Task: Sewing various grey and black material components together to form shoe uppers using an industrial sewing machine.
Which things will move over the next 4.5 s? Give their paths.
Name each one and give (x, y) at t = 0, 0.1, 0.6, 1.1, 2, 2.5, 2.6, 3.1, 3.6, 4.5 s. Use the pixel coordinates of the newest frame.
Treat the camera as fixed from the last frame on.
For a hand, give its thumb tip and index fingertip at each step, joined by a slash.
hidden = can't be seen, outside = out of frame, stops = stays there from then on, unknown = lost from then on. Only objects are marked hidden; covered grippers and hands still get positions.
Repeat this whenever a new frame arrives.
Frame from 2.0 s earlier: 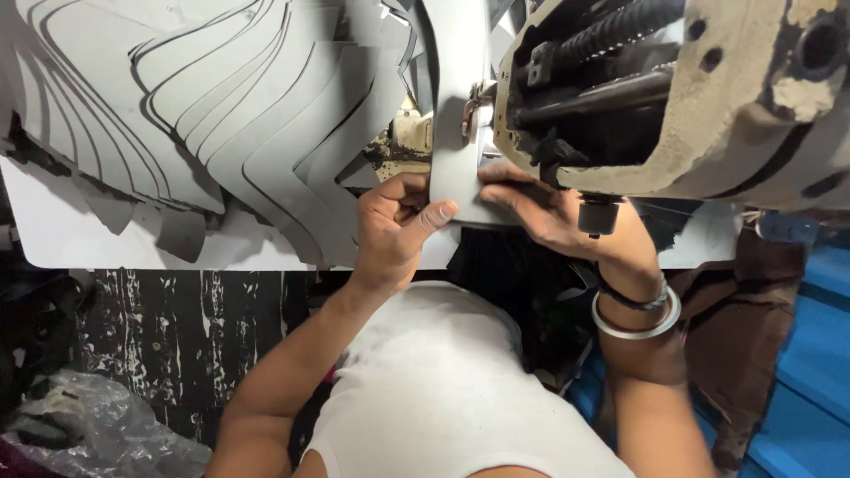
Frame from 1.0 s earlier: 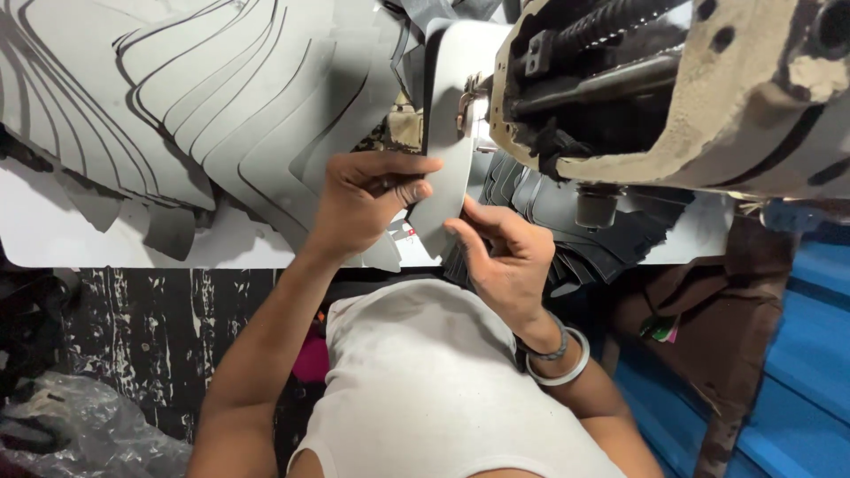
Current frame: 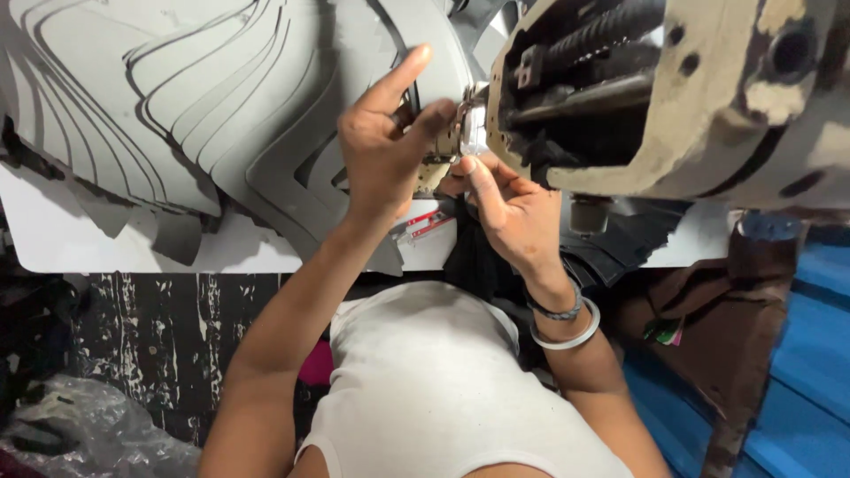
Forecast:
grey curved shoe panel: (319, 173) (319, 173) (310, 175) (424, 177) (436, 225) (449, 258) (441, 264) (405, 250) (418, 231) (443, 154)
black curved shoe panel: hidden hidden hidden (447, 218) (447, 281) (424, 268) (413, 274) (359, 275) (387, 237) (419, 116)
left hand: (452, 112)/(426, 56) (447, 115)/(415, 48) (290, 172)/(266, 152) (399, 221)/(408, 211) (432, 233)/(430, 209) (449, 205)/(445, 181) (448, 198)/(448, 179) (443, 164)/(448, 145) (433, 126)/(440, 89) (434, 193)/(429, 182)
right hand: (476, 166)/(461, 170) (490, 174)/(484, 176) (592, 210)/(593, 197) (471, 239)/(462, 218) (453, 305)/(449, 291) (458, 329)/(455, 314) (448, 340)/(445, 325) (393, 325)/(390, 306) (426, 297)/(422, 280) (526, 157)/(495, 136)

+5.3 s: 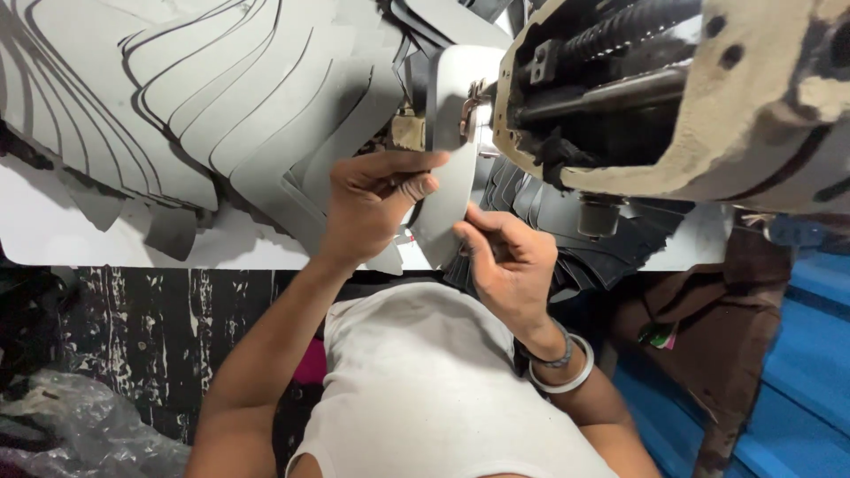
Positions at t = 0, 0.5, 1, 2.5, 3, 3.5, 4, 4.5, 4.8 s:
grey curved shoe panel: (453, 119) (452, 74) (443, 42) hidden (433, 86) stops
grey curved shoe panel: hidden hidden hidden (436, 195) (426, 231) (441, 258) (423, 267) (403, 253) (405, 248)
black curved shoe panel: (430, 106) (426, 74) hidden hidden hidden hidden hidden hidden hidden
black curved shoe panel: hidden hidden hidden (471, 252) (448, 284) (463, 168) (381, 305) (354, 281) (367, 270)
left hand: (433, 183)/(437, 155) (432, 185)/(439, 146) (451, 108)/(441, 65) (422, 232)/(436, 214) (420, 250)/(425, 226) (445, 236)/(441, 197) (444, 218)/(447, 178) (433, 195)/(445, 151) (442, 169)/(449, 119)
right hand: (461, 227)/(463, 210) (451, 210)/(445, 212) (478, 156)/(463, 155) (472, 259)/(466, 241) (444, 306)/(448, 296) (440, 322)/(452, 315) (420, 343)/(420, 329) (395, 321)/(394, 307) (410, 314)/(406, 299)

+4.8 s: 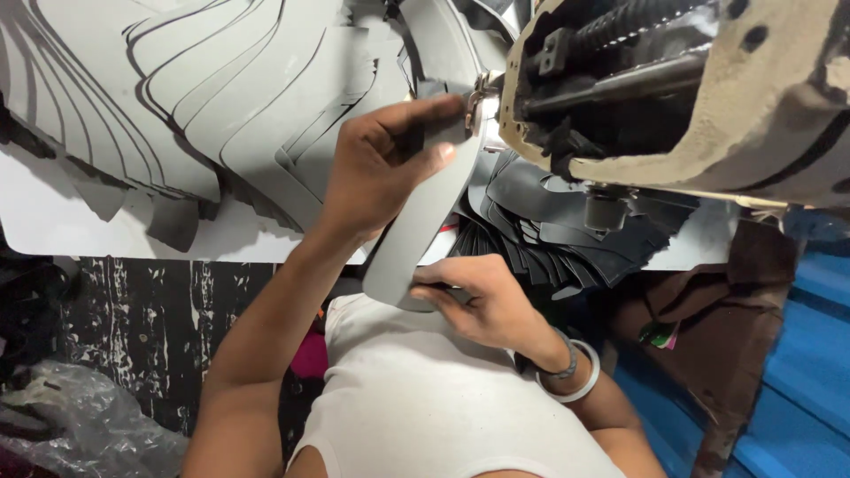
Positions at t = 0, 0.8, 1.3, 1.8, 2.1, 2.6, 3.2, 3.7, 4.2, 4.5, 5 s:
grey curved shoe panel: (412, 232) (450, 160) (462, 136) (451, 110) (454, 77) (448, 50) stops
grey curved shoe panel: hidden hidden hidden hidden hidden hidden hidden (319, 153) (429, 190) (428, 228) (448, 236)
black curved shoe panel: (375, 252) (427, 105) (427, 100) (430, 89) (432, 69) hidden hidden hidden hidden hidden hidden
black curved shoe panel: hidden hidden hidden hidden hidden hidden hidden (475, 213) (454, 222) (400, 261) (469, 151)
left hand: (449, 152)/(456, 103) (440, 196)/(445, 177) (441, 127)/(439, 111) (431, 163)/(434, 138) (424, 180)/(431, 154) (445, 141)/(447, 97) (370, 120)/(346, 84) (316, 154)/(290, 177) (410, 213)/(424, 202) (422, 204)/(432, 181) (453, 205)/(448, 171)
right hand: (416, 297)/(412, 282) (492, 195)/(490, 170) (551, 137)/(498, 130) (465, 209)/(466, 191) (451, 210)/(453, 199) (468, 165)/(461, 163) (514, 194)/(560, 186) (490, 228)/(502, 212) (459, 241)/(451, 231) (450, 294)/(448, 287) (465, 296)/(463, 281)

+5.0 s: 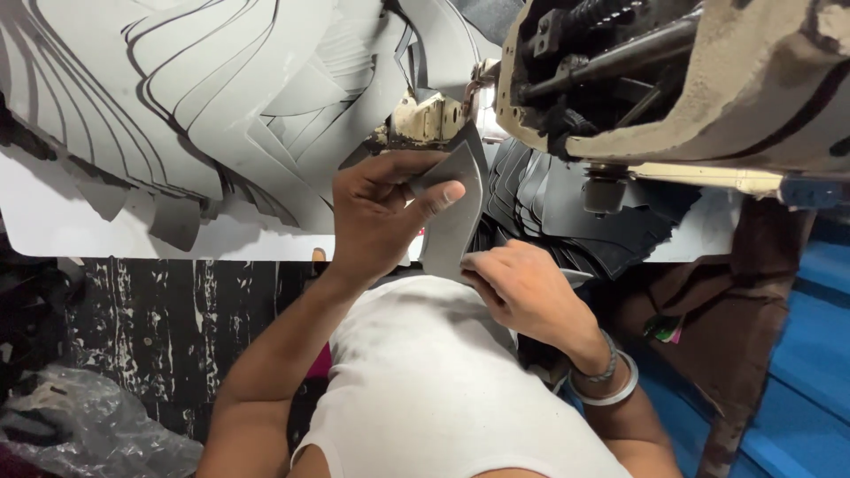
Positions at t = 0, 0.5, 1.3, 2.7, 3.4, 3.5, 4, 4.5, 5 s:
grey curved shoe panel: (449, 226) (440, 243) (404, 227) (453, 133) (445, 101) (444, 98) (450, 57) (447, 38) (446, 34)
black curved shoe panel: (469, 139) (394, 295) (354, 256) (428, 91) (423, 80) (423, 78) (425, 56) hidden hidden
left hand: (453, 192)/(448, 159) (467, 176)/(463, 144) (449, 143)/(449, 106) (451, 167)/(449, 154) (429, 146)/(425, 111) (423, 159)/(425, 134) (429, 169)/(437, 128) (457, 106)/(445, 48) (336, 144)/(312, 115)
right hand: (468, 286)/(465, 271) (445, 329)/(440, 310) (394, 305)/(391, 285) (508, 160)/(500, 114) (458, 197)/(463, 177) (452, 204)/(457, 187) (446, 195)/(447, 198) (473, 147)/(463, 149) (577, 198)/(582, 179)

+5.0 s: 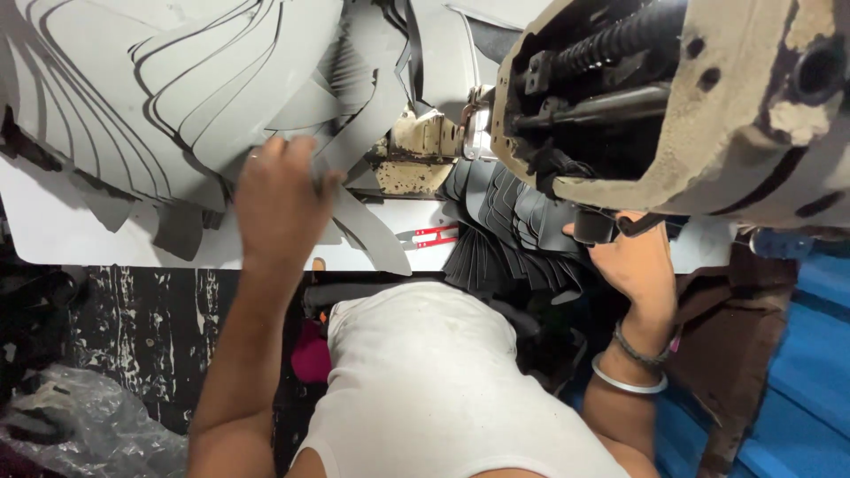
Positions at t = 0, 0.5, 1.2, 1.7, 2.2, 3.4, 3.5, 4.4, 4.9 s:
grey curved shoe panel: (325, 162) (332, 137) (427, 205) (437, 241) (428, 261) (431, 207) (438, 198) (447, 152) (442, 134)
black curved shoe panel: hidden (573, 213) (473, 255) (444, 147) (385, 305) (412, 115) (416, 113) (418, 118) (424, 109)
left hand: (336, 165)/(312, 136) (330, 148)/(316, 146) (411, 232)/(427, 223) (436, 212)/(435, 183) (455, 207)/(456, 173) (425, 146)/(430, 108) (427, 164)/(437, 138) (427, 139)/(419, 116) (420, 193)/(425, 172)
right hand: (573, 221)/(578, 203) (597, 208)/(597, 196) (459, 256)/(450, 243) (456, 309)/(451, 288) (424, 344)/(427, 327) (451, 267)/(448, 250) (462, 253)/(458, 238) (527, 168)/(502, 144) (448, 231)/(453, 215)

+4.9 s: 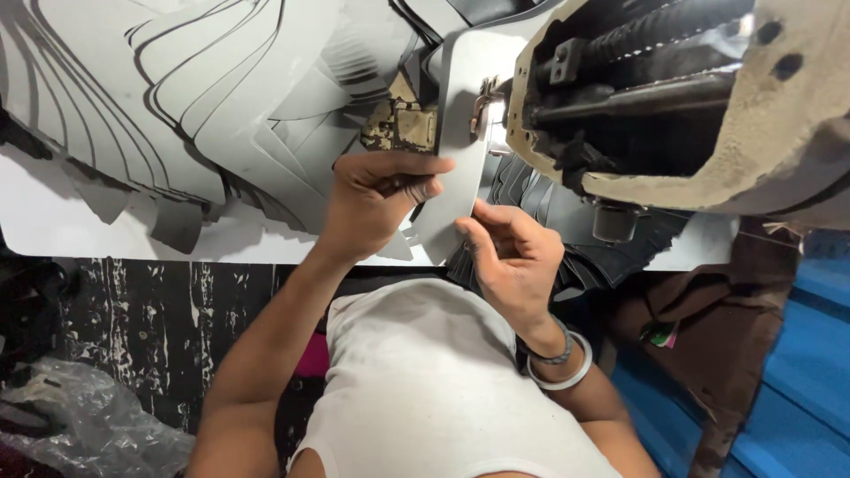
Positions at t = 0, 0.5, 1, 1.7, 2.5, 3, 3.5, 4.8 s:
grey curved shoe panel: (462, 119) (469, 60) (457, 33) (451, 62) (451, 62) (451, 62) (451, 62) hidden
grey curved shoe panel: hidden hidden hidden (257, 113) (461, 182) (465, 227) (459, 251) (453, 182)
black curved shoe panel: (442, 93) (441, 60) hidden hidden hidden hidden hidden hidden
black curved shoe panel: hidden hidden hidden (591, 205) (499, 244) (489, 248) (506, 194) (434, 94)
left hand: (436, 181)/(442, 160) (444, 175)/(456, 141) (471, 110)/(461, 62) (261, 131)/(212, 128) (446, 223)/(455, 207) (467, 204)/(465, 177) (475, 212)/(479, 179) (449, 165)/(452, 136)
right hand: (464, 222)/(469, 204) (466, 194)/(459, 200) (492, 154)/(477, 158) (580, 215)/(600, 202) (477, 249)/(478, 238) (459, 297)/(475, 291) (445, 333)/(453, 321) (479, 239)/(471, 222)

